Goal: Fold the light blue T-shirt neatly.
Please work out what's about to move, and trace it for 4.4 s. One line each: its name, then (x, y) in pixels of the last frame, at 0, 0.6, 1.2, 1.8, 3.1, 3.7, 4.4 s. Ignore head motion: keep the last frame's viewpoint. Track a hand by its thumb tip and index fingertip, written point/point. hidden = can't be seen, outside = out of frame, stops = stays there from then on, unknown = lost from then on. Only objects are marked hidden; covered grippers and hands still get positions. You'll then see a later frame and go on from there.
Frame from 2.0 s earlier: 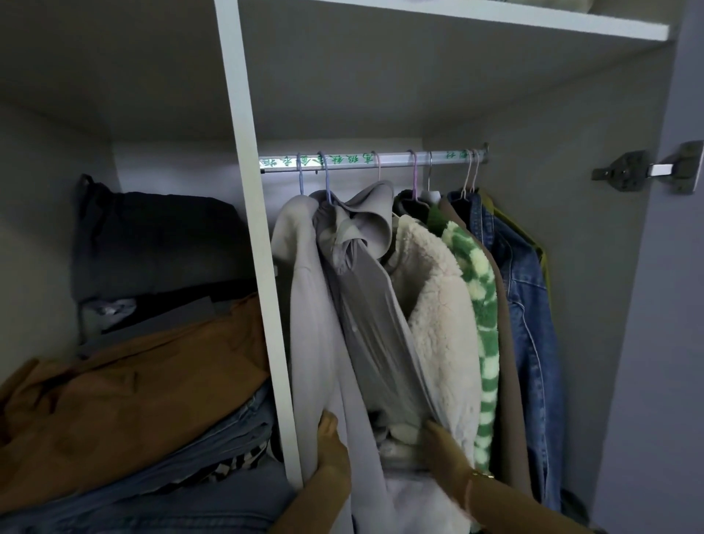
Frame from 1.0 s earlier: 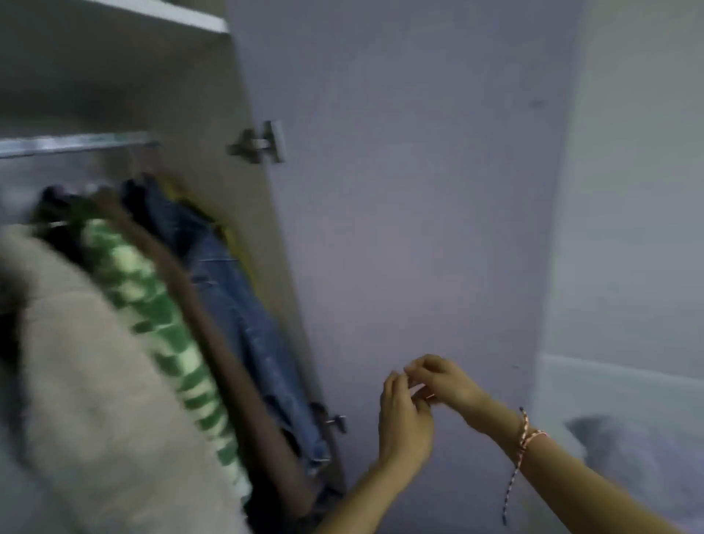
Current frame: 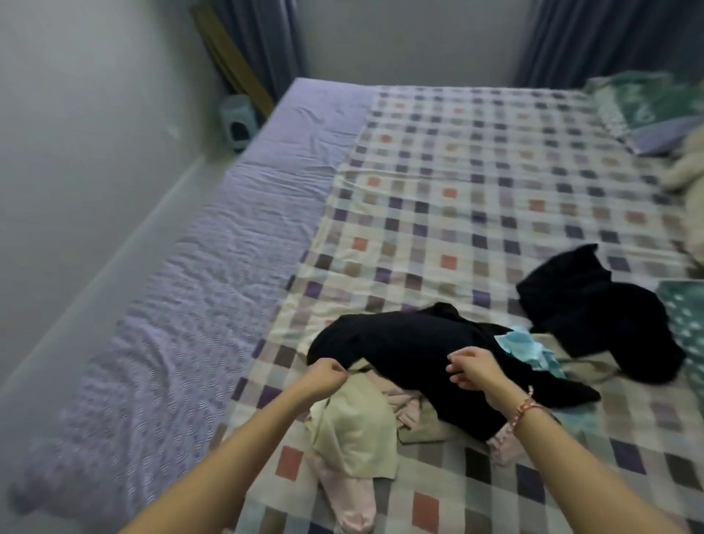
light blue T-shirt: (530, 352) (530, 352) (527, 278) (551, 173) (441, 266) (428, 267) (426, 206)
black garment: (418, 355) (418, 355) (418, 355) (453, 315) (459, 405) stops
left hand: (339, 377)/(340, 383) (398, 350)/(405, 354) (490, 293)/(498, 323) (490, 185)/(480, 205) (404, 147)/(439, 186) (362, 130)/(377, 134) (276, 27)/(283, 48)
right hand: (456, 360)/(450, 362) (517, 372)/(544, 360) (523, 281)/(518, 281) (577, 96)/(575, 88) (442, 185)/(435, 192) (444, 193)/(449, 203) (597, 134)/(568, 136)

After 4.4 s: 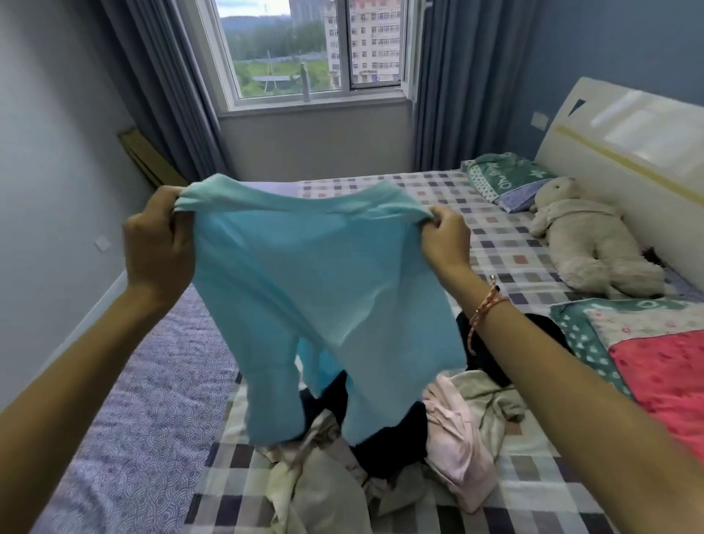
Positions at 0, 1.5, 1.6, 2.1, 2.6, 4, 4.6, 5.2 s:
light blue T-shirt: (324, 292) (321, 411) (320, 418) (330, 386) (341, 340) (205, 325) (129, 240) (230, 414)
left hand: (184, 193)/(191, 200) (303, 330)/(315, 340) (308, 339)/(304, 357) (271, 361)/(229, 373) (194, 273)/(178, 250) outside outside outside
right hand: (429, 222)/(413, 226) (309, 365)/(275, 320) (303, 375)/(283, 361) (368, 262)/(365, 264) (372, 210)/(399, 228) (258, 196)/(260, 197) (210, 167)/(214, 166) (308, 429)/(307, 431)

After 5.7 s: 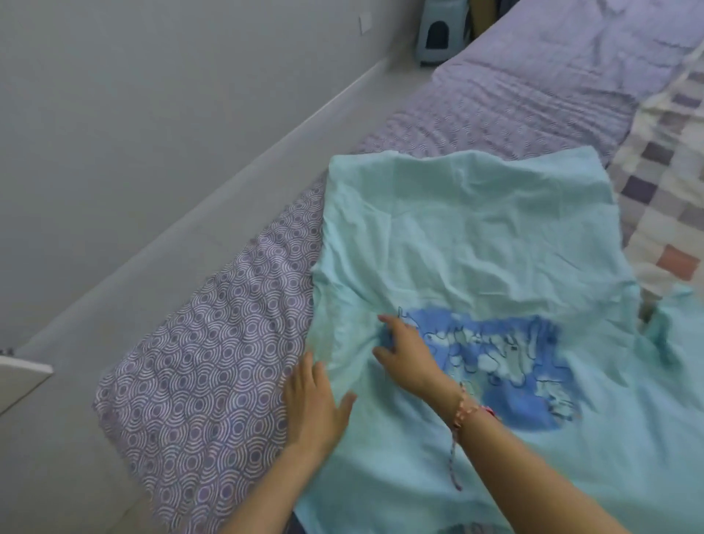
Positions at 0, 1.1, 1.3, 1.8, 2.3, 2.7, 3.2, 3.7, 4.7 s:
light blue T-shirt: (479, 325) (479, 325) (476, 338) (476, 332) (478, 342) (478, 351) (477, 350) (485, 340) (466, 342)
left hand: (354, 407)/(323, 372) (372, 467)/(366, 467) (332, 343)/(332, 345) (337, 201)/(328, 216) (329, 173)/(330, 176) (374, 124)/(375, 119) (406, 288)/(395, 269) (378, 452)/(367, 459) (347, 416)/(358, 452)
right hand: (377, 348)/(380, 318) (464, 416)/(461, 404) (410, 369)/(431, 361) (410, 358)/(416, 355) (413, 339)/(424, 352) (475, 379)/(476, 380) (459, 434)/(470, 425) (514, 433)/(535, 450) (464, 423)/(460, 381)

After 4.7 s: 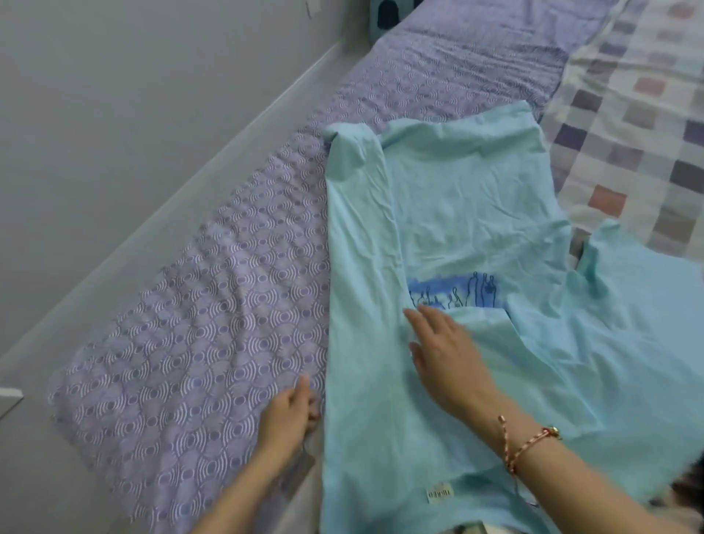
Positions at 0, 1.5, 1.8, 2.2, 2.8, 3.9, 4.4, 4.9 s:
light blue T-shirt: (456, 314) (456, 314) (456, 314) (428, 293) (412, 286) (412, 290) (411, 297) (399, 310)
left hand: (304, 374)/(317, 405) (384, 159)/(368, 143) (393, 177)/(369, 155) (511, 248)/(512, 239) (400, 318)/(403, 334) (370, 328)/(337, 350) (324, 330)/(324, 347) (341, 318)/(333, 303)
right hand: (418, 365)/(412, 325) (445, 143)/(459, 127) (570, 193)/(585, 180) (654, 265)/(661, 276) (419, 424)/(394, 366) (574, 434)/(541, 392) (581, 492)/(528, 452) (478, 349)/(476, 351)

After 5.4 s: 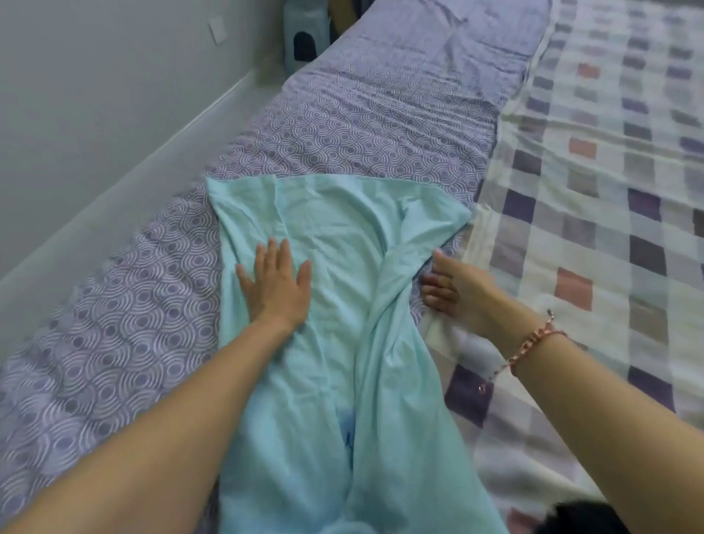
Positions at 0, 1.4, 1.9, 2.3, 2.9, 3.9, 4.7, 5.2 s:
light blue T-shirt: (341, 407) (366, 349) (370, 399) (371, 397) (376, 400) (377, 472) (386, 465) (366, 406)
left hand: (302, 260)/(280, 237) (252, 179)/(242, 170) (236, 327)/(259, 314) (248, 248)/(244, 278) (254, 256)/(255, 251) (239, 354)/(239, 376) (224, 331)/(231, 352) (237, 293)/(238, 287)
right hand: (429, 252)/(431, 272) (369, 181)/(371, 169) (428, 286)/(382, 281) (383, 240)/(398, 255) (391, 252)/(394, 244) (420, 318)/(428, 336) (431, 291)/(428, 311) (410, 282)/(414, 266)

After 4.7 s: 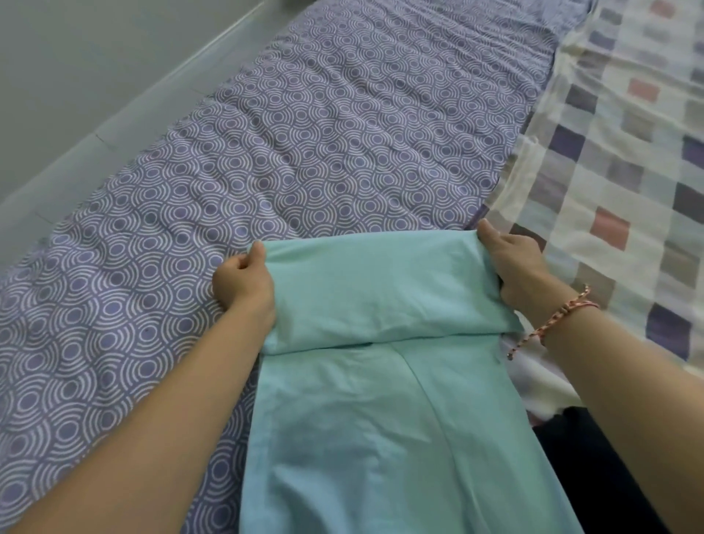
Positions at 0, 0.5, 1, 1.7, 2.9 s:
light blue T-shirt: (391, 396) (375, 340) (373, 356) (380, 404) (372, 359)
left hand: (256, 239)/(261, 261) (274, 198)/(274, 193) (251, 270)/(249, 238) (257, 278)/(250, 323) (247, 271)/(243, 278)
right hand: (473, 220)/(465, 242) (453, 207)/(458, 193) (479, 270)/(478, 237) (475, 282)/(494, 322) (445, 255)/(451, 251)

